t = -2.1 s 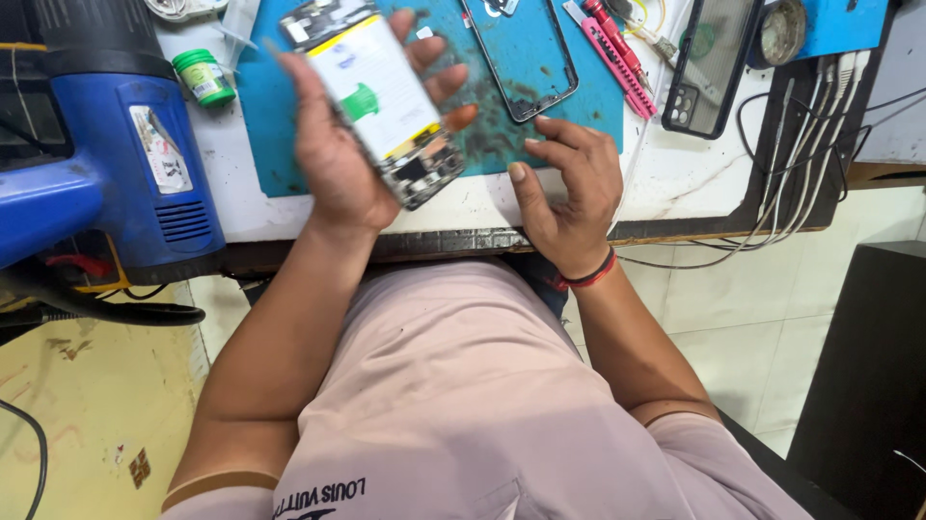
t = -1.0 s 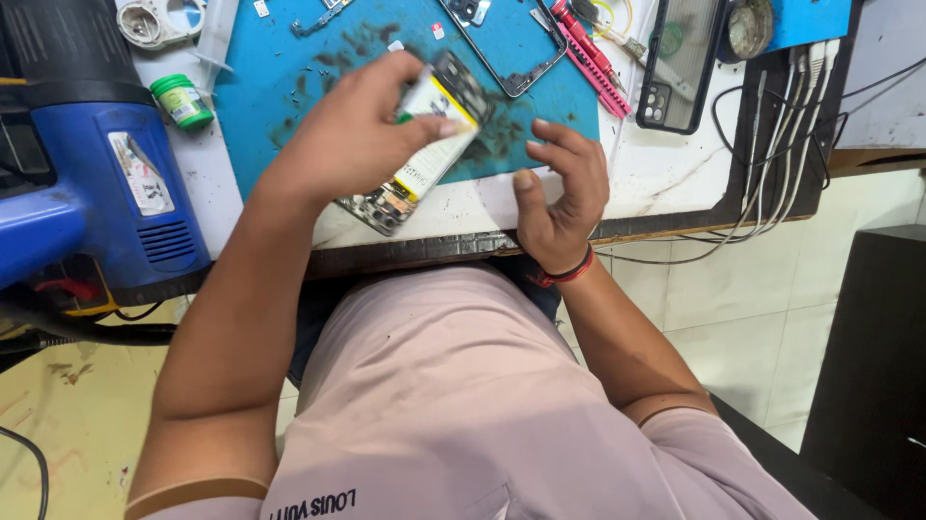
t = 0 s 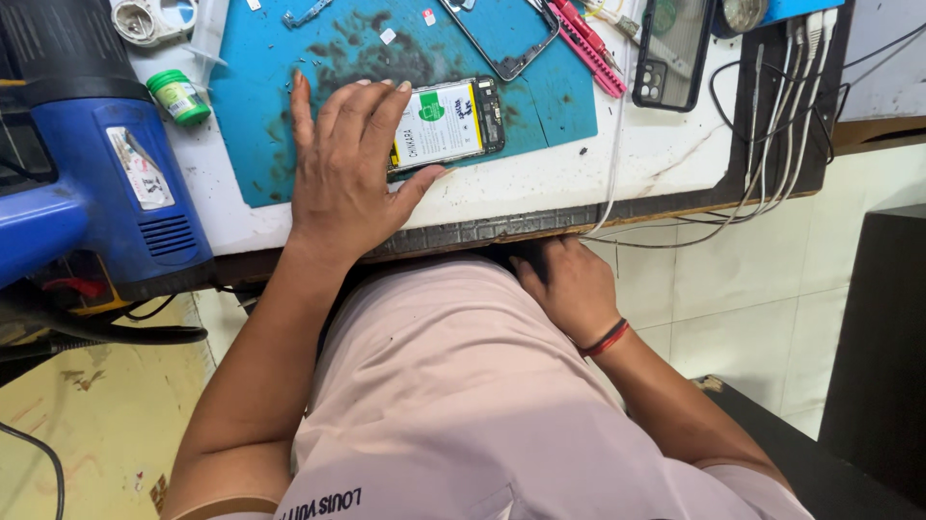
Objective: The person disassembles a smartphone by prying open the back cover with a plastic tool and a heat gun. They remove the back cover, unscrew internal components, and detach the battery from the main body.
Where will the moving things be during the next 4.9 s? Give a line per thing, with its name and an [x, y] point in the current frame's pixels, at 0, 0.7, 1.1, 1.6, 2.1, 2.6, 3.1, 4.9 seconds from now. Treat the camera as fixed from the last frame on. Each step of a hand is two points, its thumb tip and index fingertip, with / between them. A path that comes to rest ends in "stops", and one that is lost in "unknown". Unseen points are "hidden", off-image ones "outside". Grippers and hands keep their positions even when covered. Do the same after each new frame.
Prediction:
right hand: [516, 264]/[542, 253] [523, 279]/[552, 296] [522, 280]/[556, 303] [540, 283]/[558, 295] [579, 257]/[596, 240] [636, 244]/[646, 237] [566, 270]/[574, 270] unknown

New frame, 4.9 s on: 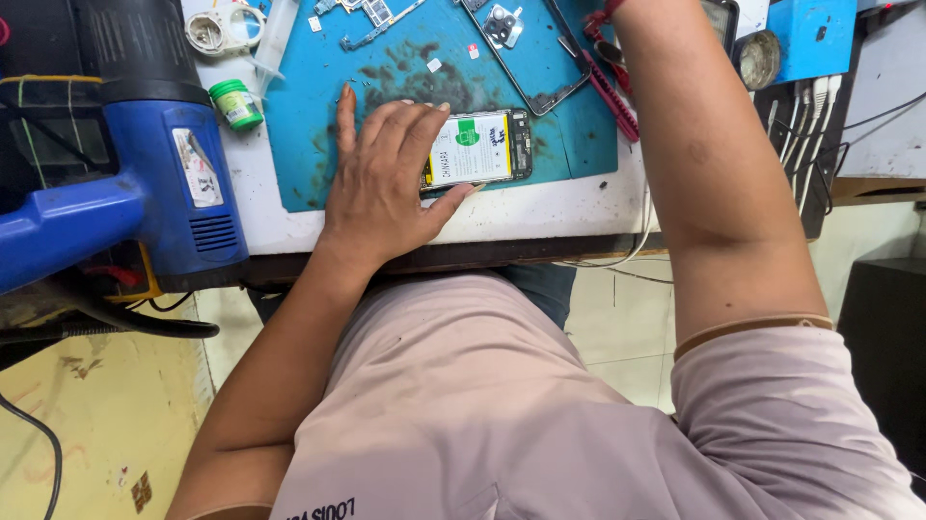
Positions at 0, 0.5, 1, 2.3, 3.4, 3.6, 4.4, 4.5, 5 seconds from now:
white and yellow phone battery: [469, 149] [469, 149] [469, 149] [469, 149] [469, 149] [469, 153] [470, 112] [465, 103] [410, 92]
flat metal pry tool: hidden hidden [563, 28] [546, 161] [577, 150] [578, 150] [577, 150] [576, 153] [618, 83]
left hand: [470, 189]/[442, 108] [472, 190]/[442, 107] [468, 197]/[439, 105] [468, 190]/[435, 100] [470, 191]/[434, 115] [469, 192]/[441, 119] [454, 127]/[438, 114] [444, 112]/[433, 96] [369, 87]/[380, 83]

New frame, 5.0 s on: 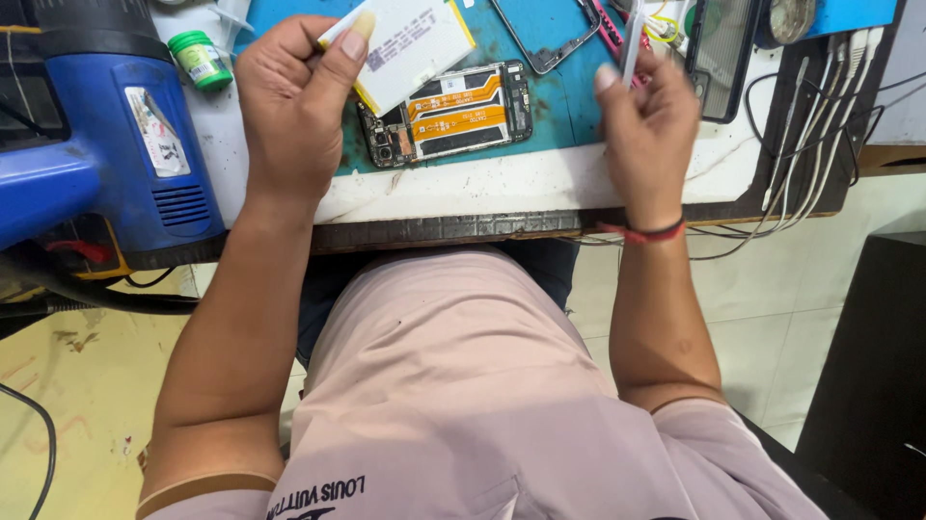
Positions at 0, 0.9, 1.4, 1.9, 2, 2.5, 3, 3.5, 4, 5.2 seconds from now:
white and yellow phone battery: [402, 46] [430, 146] [433, 123] [441, 129] [442, 144] [441, 145] [433, 134] [436, 177] [462, 157] [435, 158]
left hand: [356, 38]/[369, 34] [394, 151]/[392, 139] [430, 135]/[432, 133] [437, 135]/[436, 138] [433, 139]/[434, 143] [429, 135]/[431, 139] [433, 140]/[424, 141] [436, 156]/[424, 171] [459, 188]/[445, 193] [425, 147]/[438, 146]
right hand: [607, 74]/[619, 50] [497, 100]/[496, 76] [454, 146]/[444, 129] [461, 143]/[455, 141] [468, 136]/[457, 144] [463, 135]/[448, 127] [446, 160]/[458, 168] [444, 176]/[438, 173] [476, 150]/[457, 160] [452, 179]/[441, 183]

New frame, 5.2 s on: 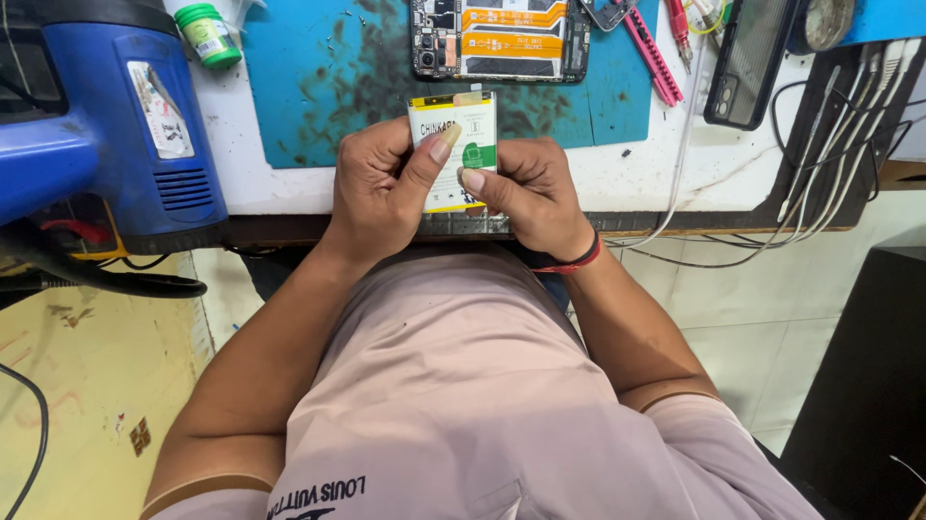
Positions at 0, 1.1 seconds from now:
left hand: [446, 140]/[459, 140] [431, 133]/[445, 168]
right hand: [470, 174]/[457, 177] [503, 136]/[464, 162]

